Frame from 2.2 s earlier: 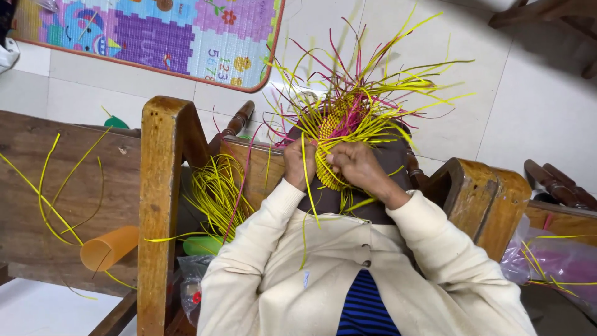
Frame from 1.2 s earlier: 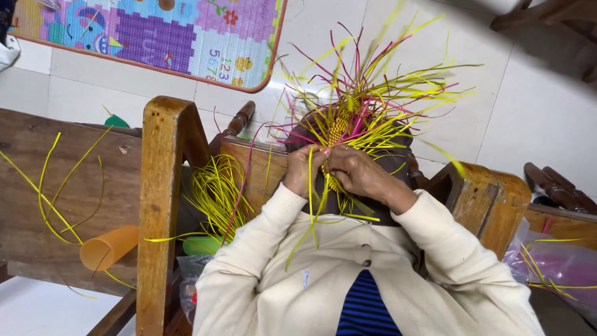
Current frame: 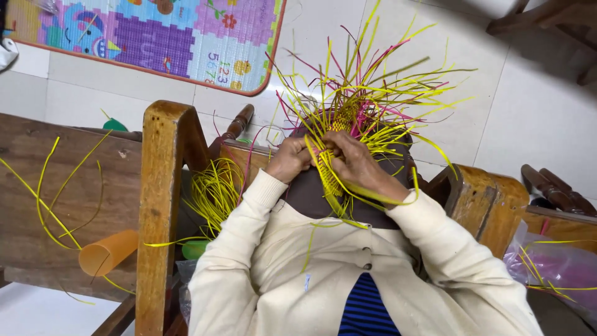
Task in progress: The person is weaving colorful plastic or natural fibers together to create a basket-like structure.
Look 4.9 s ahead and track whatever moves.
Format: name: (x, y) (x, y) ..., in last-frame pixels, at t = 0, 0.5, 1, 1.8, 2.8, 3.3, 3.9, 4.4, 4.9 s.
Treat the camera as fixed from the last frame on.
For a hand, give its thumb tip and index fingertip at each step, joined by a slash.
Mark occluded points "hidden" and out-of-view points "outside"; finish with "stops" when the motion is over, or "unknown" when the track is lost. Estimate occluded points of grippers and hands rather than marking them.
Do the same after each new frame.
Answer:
left hand: (320, 150)/(322, 156) (315, 147)/(318, 156) (313, 143)/(317, 150) (322, 149)/(326, 148) (322, 151)/(327, 147) (321, 148)/(328, 145) (329, 149)/(330, 153) (328, 147)/(331, 147) (330, 148)/(327, 141)
right hand: (333, 158)/(320, 142) (328, 165)/(319, 168) (323, 145)/(326, 151) (329, 145)/(327, 147) (328, 148)/(327, 146) (323, 136)/(326, 138) (338, 142)/(331, 143) (336, 143)/(330, 140) (333, 199)/(327, 203)

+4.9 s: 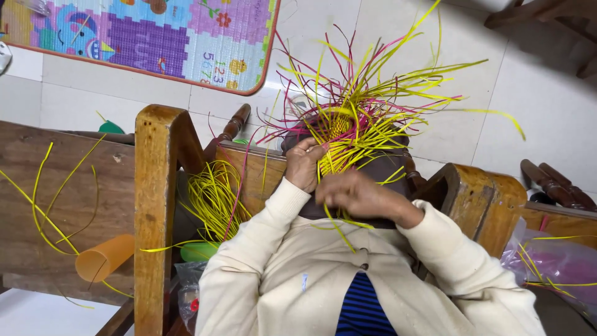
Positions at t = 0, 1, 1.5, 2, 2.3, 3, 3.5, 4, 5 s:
left hand: (324, 146)/(321, 139) (319, 145)/(314, 149) (320, 149)/(324, 145) (307, 143)/(313, 142) (313, 141)/(311, 143) (309, 137)/(314, 146) (317, 140)/(323, 145) stops
right hand: (326, 199)/(320, 204) (274, 183)/(269, 185) (327, 147)/(320, 142) (335, 147)/(324, 128) (326, 153)/(317, 135) (323, 157)/(314, 157) (344, 129)/(347, 133) (318, 135)/(317, 133) (333, 140)/(328, 142)

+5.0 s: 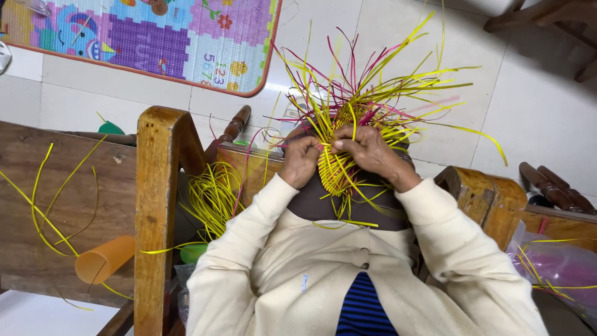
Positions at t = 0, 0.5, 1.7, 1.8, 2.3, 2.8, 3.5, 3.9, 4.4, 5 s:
left hand: (319, 147)/(324, 150) (317, 145)/(325, 142) (328, 148)/(330, 149) (324, 140)/(325, 144) (326, 142)/(325, 142) (324, 145)/(328, 136) (319, 139)/(319, 146) (313, 137)/(315, 147) (315, 135)/(321, 140) (322, 141)/(327, 142)
right hand: (336, 143)/(330, 145) (325, 150)/(316, 146) (333, 138)/(325, 131) (326, 131)/(318, 126) (336, 158)/(330, 163) (337, 144)/(328, 139) (325, 152)/(320, 139) (333, 151)/(329, 151) (339, 129)/(338, 132) (322, 131)/(325, 128)

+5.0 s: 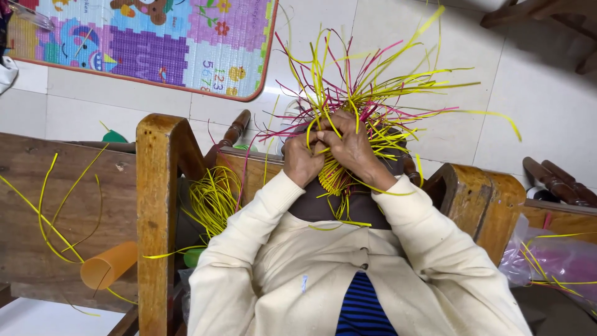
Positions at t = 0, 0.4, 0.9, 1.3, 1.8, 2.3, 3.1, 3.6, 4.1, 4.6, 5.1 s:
right hand: (318, 133)/(320, 130) (342, 137)/(343, 136) (331, 146)/(323, 145) (323, 129)/(323, 128) (338, 152)/(330, 151) (333, 132)/(329, 128) (334, 136)/(333, 137) (334, 156)/(331, 150) (339, 135)/(340, 132) (336, 155)/(340, 153) (342, 141)/(340, 138)

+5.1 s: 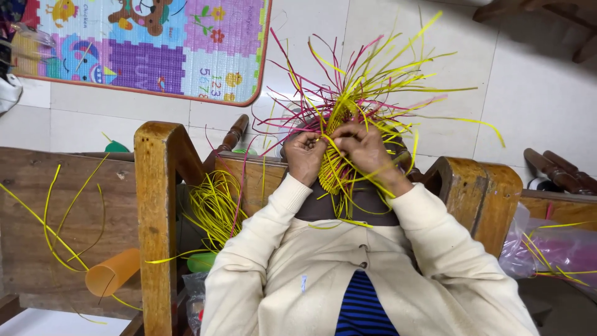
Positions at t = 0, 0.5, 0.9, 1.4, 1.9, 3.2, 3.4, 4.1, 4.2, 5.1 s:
left hand: (325, 140)/(324, 137) (320, 143)/(324, 128) (326, 135)/(316, 141) (314, 137)/(317, 145) (311, 132)/(310, 142) (317, 137)/(319, 138) (317, 137)/(321, 138) (315, 139)/(321, 137) (312, 139)/(319, 135) (320, 136)/(326, 131)
right hand: (336, 140)/(334, 137) (329, 141)/(326, 138) (275, 176)/(273, 178) (316, 143)/(316, 139) (312, 146)/(321, 140) (316, 133)/(316, 132) (342, 135)/(338, 136) (323, 139)/(318, 137) (327, 145)/(317, 142) (327, 133)/(321, 133)

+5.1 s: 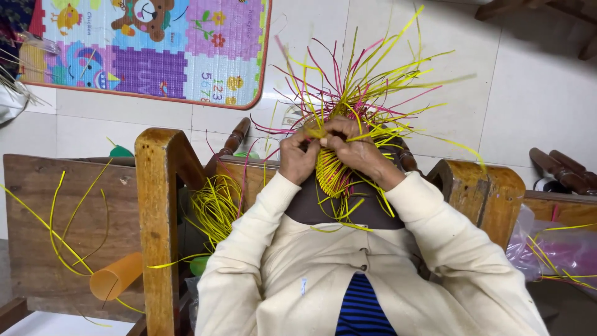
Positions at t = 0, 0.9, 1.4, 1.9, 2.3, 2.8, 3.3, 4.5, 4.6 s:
yellow and pink partly woven basket: (337, 146) (336, 146) (337, 146) (335, 146) (330, 146) (320, 148) stops
left hand: (319, 139)/(325, 135) (313, 135)/(316, 139) (313, 136)/(317, 139) (317, 129)/(309, 142) (312, 131)/(312, 141) (297, 147)/(302, 147) (301, 143)/(301, 146) (301, 149)/(301, 150) (301, 149)/(301, 149)
right hand: (325, 136)/(320, 136) (335, 164)/(340, 158) (324, 152)/(323, 154) (324, 116)/(318, 129) (324, 149)/(321, 137) (308, 151)/(308, 139) (311, 150)/(310, 137) (311, 150)/(310, 132) (311, 151)/(310, 133)

